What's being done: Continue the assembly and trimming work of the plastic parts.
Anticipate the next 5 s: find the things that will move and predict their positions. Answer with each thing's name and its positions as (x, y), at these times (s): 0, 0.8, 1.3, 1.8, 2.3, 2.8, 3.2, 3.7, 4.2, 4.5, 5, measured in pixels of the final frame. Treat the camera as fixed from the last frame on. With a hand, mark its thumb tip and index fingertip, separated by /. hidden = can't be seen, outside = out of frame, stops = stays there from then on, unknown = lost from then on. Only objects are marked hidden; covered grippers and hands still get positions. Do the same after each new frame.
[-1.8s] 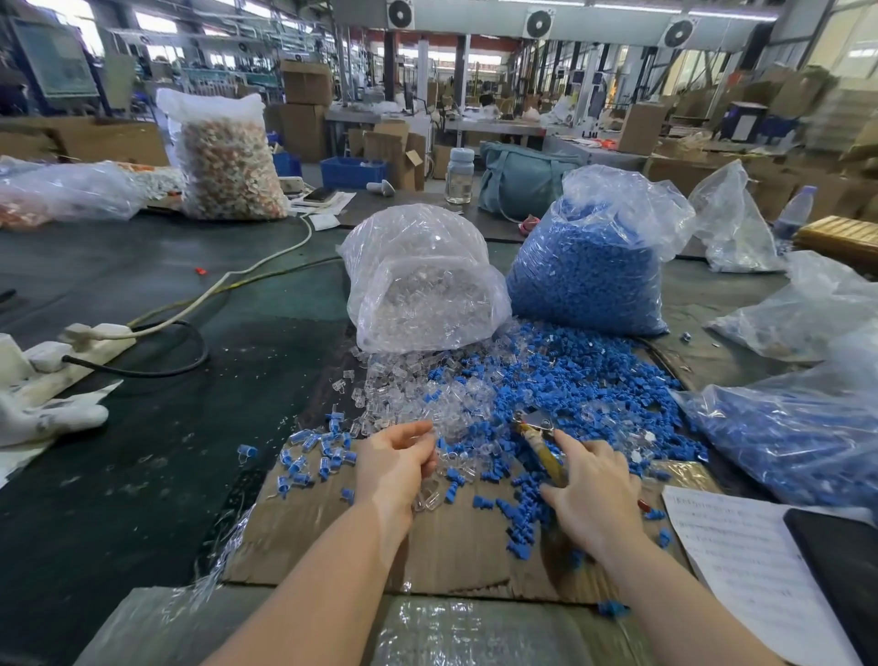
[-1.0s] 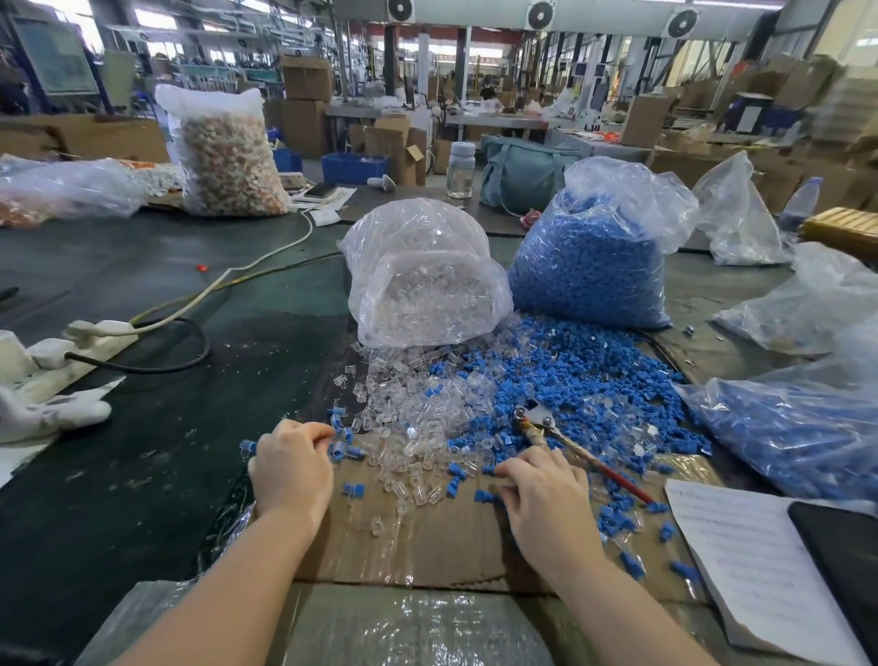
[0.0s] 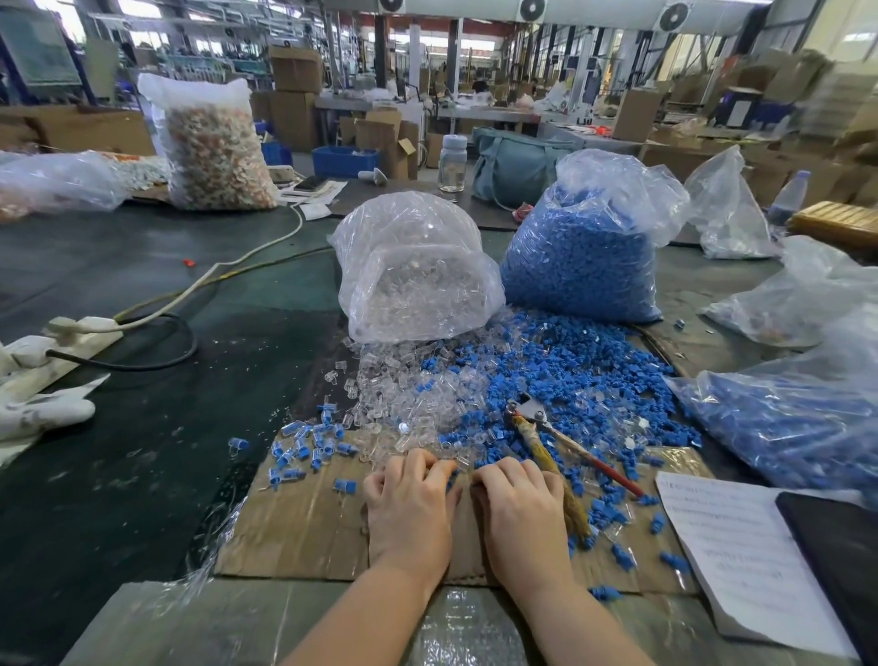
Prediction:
left hand: (460, 469)/(453, 447) (451, 474)/(455, 451) (445, 478)/(460, 452) (441, 488)/(461, 453) (437, 487)/(450, 451) (443, 483)/(448, 443) (419, 479)/(431, 428) (444, 478)/(441, 455) (451, 491)/(447, 475) (450, 493)/(462, 464) (484, 507)/(479, 511)
right hand: (485, 505)/(483, 498) (493, 500)/(487, 496) (494, 502)/(489, 497) (496, 500)/(489, 497) (503, 494)/(492, 497) (496, 497)/(491, 499) (499, 499)/(492, 498) (498, 498)/(490, 498) (496, 500)/(489, 497) (496, 497)/(491, 496) (497, 482)/(492, 493)

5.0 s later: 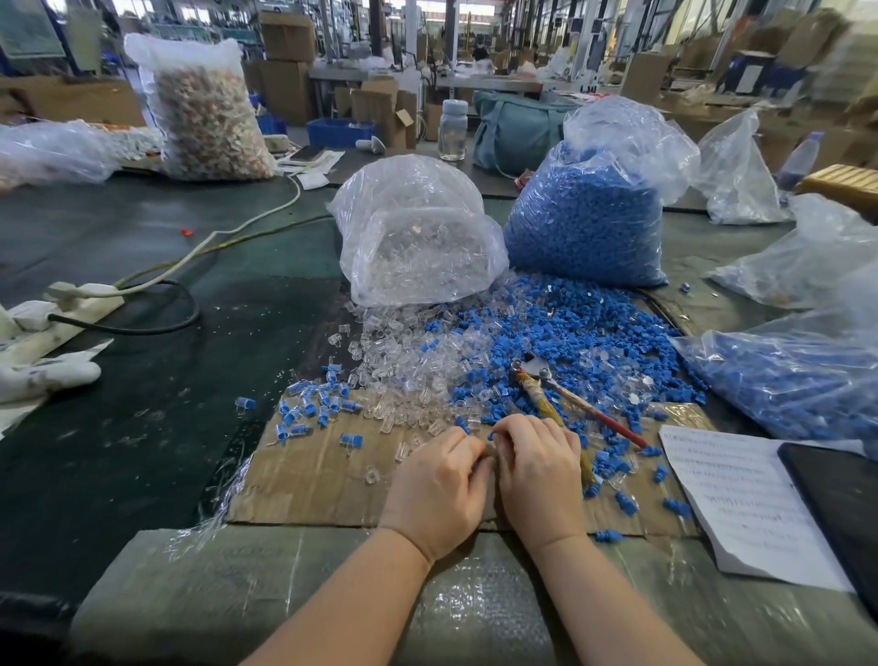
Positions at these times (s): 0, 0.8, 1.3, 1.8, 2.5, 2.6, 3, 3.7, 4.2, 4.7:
small clear plastic housing: (488, 448) (475, 438) (474, 422) (463, 427) (472, 424) (468, 428) (468, 434) stops
left hand: (490, 455)/(485, 461) (467, 455)/(478, 437) (472, 422)/(482, 415) (459, 425)/(466, 412) (465, 426)/(474, 419) (465, 429)/(475, 421) (466, 437)/(476, 432) stops
right hand: (503, 434)/(497, 444) (492, 426)/(495, 444) (497, 433)/(504, 443) (501, 430)/(502, 441) (502, 430)/(502, 440) (498, 433)/(498, 443) (488, 441)/(491, 451) (477, 452)/(475, 435) (478, 449)/(474, 437) (481, 447)/(483, 452)

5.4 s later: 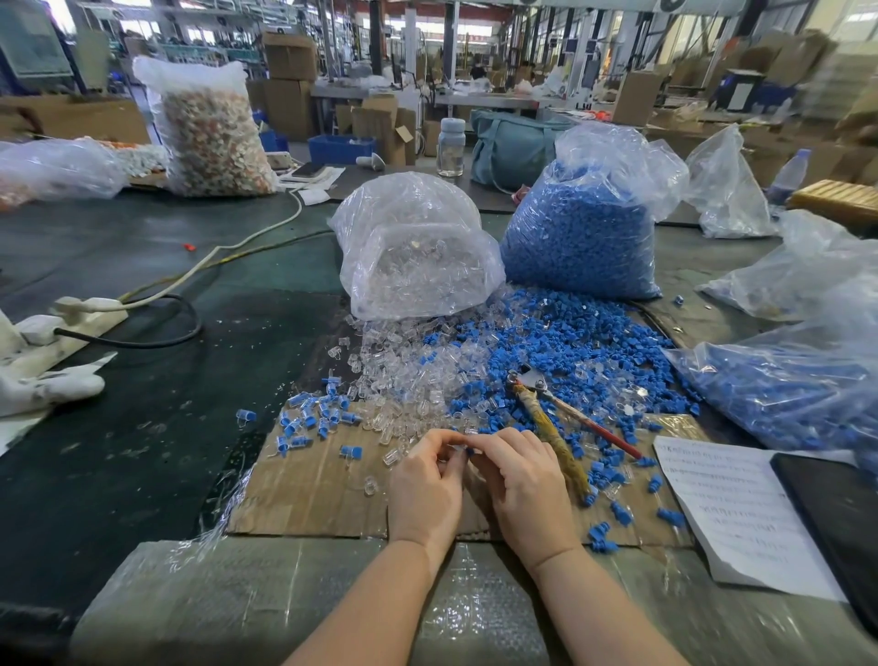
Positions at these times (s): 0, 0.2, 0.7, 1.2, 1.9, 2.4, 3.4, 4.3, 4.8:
yellow and red handled cutting pliers: (553, 417) (553, 417) (553, 417) (543, 415) (494, 398) (473, 408) (476, 410) (539, 402) (557, 417)
small clear plastic housing: (461, 448) (461, 448) (460, 446) (453, 427) (431, 383) (420, 379) (422, 378) hidden hidden
small blue plastic insert: (468, 450) (468, 451) (467, 448) (460, 429) (436, 380) (426, 376) (428, 375) hidden hidden
left hand: (461, 448)/(473, 445) (462, 449)/(475, 447) (463, 445)/(472, 441) (452, 427)/(457, 416) (431, 384)/(431, 375) (416, 379)/(419, 370) (418, 374)/(423, 369) (357, 385)/(370, 375) (392, 403)/(393, 383)
right hand: (474, 449)/(466, 441) (471, 448)/(463, 442) (475, 451)/(469, 444) (532, 427)/(584, 397) (492, 409)/(501, 428) (485, 445)/(475, 432) (504, 455)/(474, 440) (523, 419)/(558, 375) (538, 421)/(575, 386)

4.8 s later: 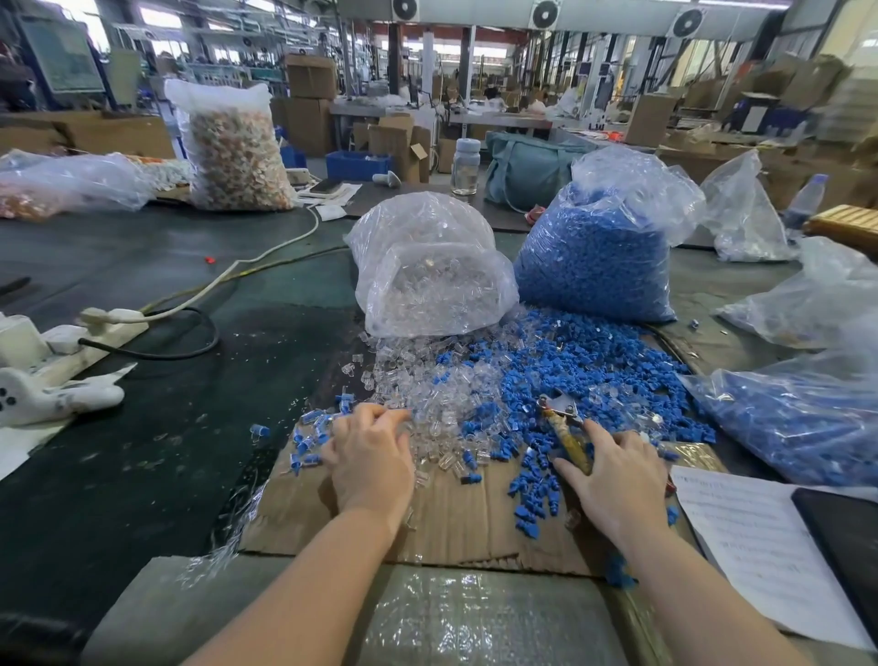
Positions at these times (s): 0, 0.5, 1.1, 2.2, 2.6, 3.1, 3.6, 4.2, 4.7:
small blue plastic insert: hidden hidden hidden (471, 457) (473, 456) (479, 466) (479, 473) stops
left hand: (405, 423)/(406, 403) (466, 458)/(467, 446) (461, 471)/(463, 458) (461, 458)/(464, 448) (462, 458)/(465, 446) (463, 458)/(468, 450) (464, 460)/(467, 451) stops
right hand: (551, 446)/(589, 411) (518, 460)/(507, 441) (483, 441)/(489, 434) (488, 482)/(478, 464) (490, 473)/(481, 458) (488, 466)/(482, 461) (484, 477)/(482, 472) (480, 480)/(481, 484) (479, 481)/(481, 485)

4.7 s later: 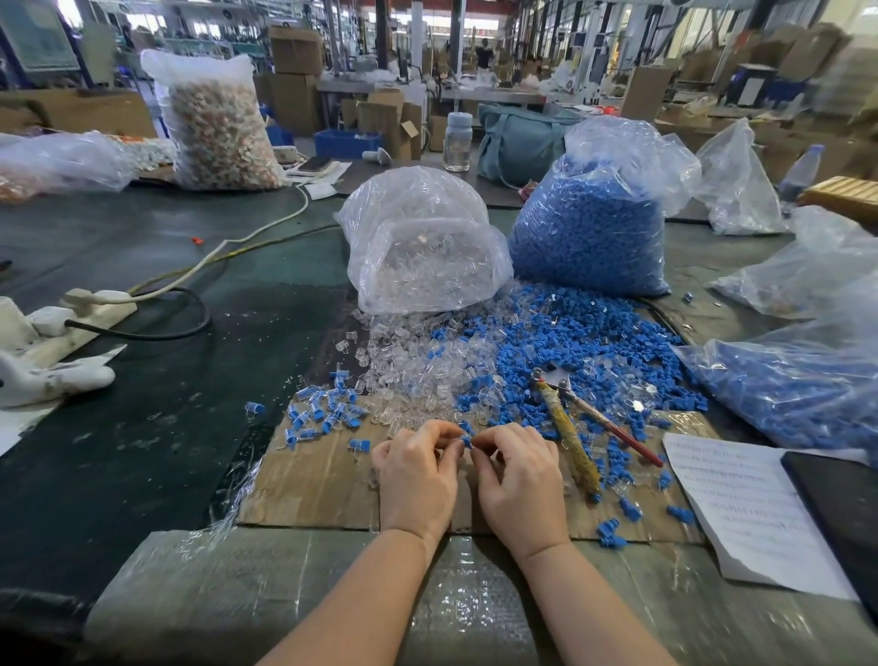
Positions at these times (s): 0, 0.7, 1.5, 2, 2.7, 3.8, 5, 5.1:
yellow and red handled cutting pliers: (575, 417) (575, 417) (575, 417) (575, 417) (562, 413) (490, 377) (487, 396) (487, 398)
small clear plastic housing: (461, 439) (460, 437) (460, 437) (460, 437) (451, 426) (429, 348) (428, 363) (428, 364)
small blue plastic insert: (468, 441) (467, 441) (467, 441) (467, 441) (460, 426) (435, 344) (433, 359) (433, 360)
left hand: (458, 434)/(463, 427) (457, 430)/(462, 424) (460, 431)/(462, 423) (460, 431)/(462, 424) (460, 423)/(462, 421) (426, 340)/(432, 341) (425, 363)/(431, 361) (426, 364)/(432, 363)
right hand: (475, 451)/(476, 454) (464, 452)/(460, 438) (466, 454)/(464, 440) (461, 455)/(463, 440) (539, 411)/(572, 396) (493, 383)/(494, 404) (508, 443)/(455, 395) (508, 443)/(455, 394)

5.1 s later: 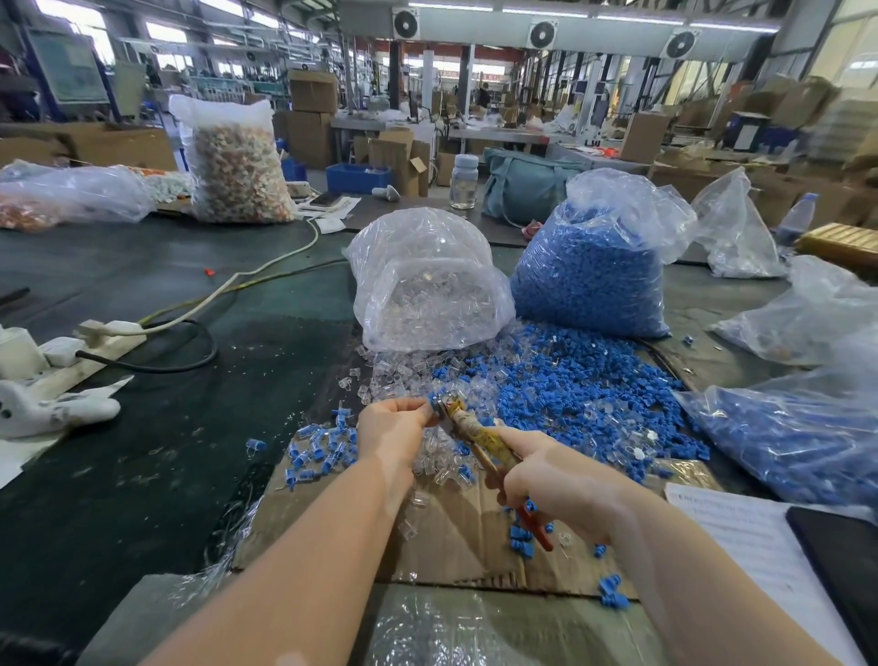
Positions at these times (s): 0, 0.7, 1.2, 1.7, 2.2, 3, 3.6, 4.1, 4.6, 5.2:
yellow and red handled cutting pliers: (487, 446) (483, 462) (539, 445) (569, 465) (585, 467) stops
small clear plastic housing: hidden hidden hidden hidden hidden (468, 483) (485, 499) (465, 478) (468, 489) (467, 491)
small blue plastic insert: hidden hidden hidden hidden hidden hidden (508, 498) (484, 487) (478, 490) (476, 492)
left hand: (428, 408)/(434, 407) (422, 422)/(427, 421) (378, 416)/(387, 414) (399, 443)/(399, 424) (476, 483)/(479, 462) (476, 471)/(474, 453) (491, 490)/(493, 483) (462, 479)/(475, 466) (466, 492)/(477, 485) (466, 492)/(474, 486)
right hand: (507, 493)/(456, 441) (506, 520)/(474, 431) (525, 469)/(527, 431) (556, 478)/(574, 446) (527, 476)/(520, 469) (526, 478)/(505, 474) (520, 479)/(505, 473) (492, 485)/(487, 485) (483, 487)/(485, 495) (477, 504)/(472, 498)

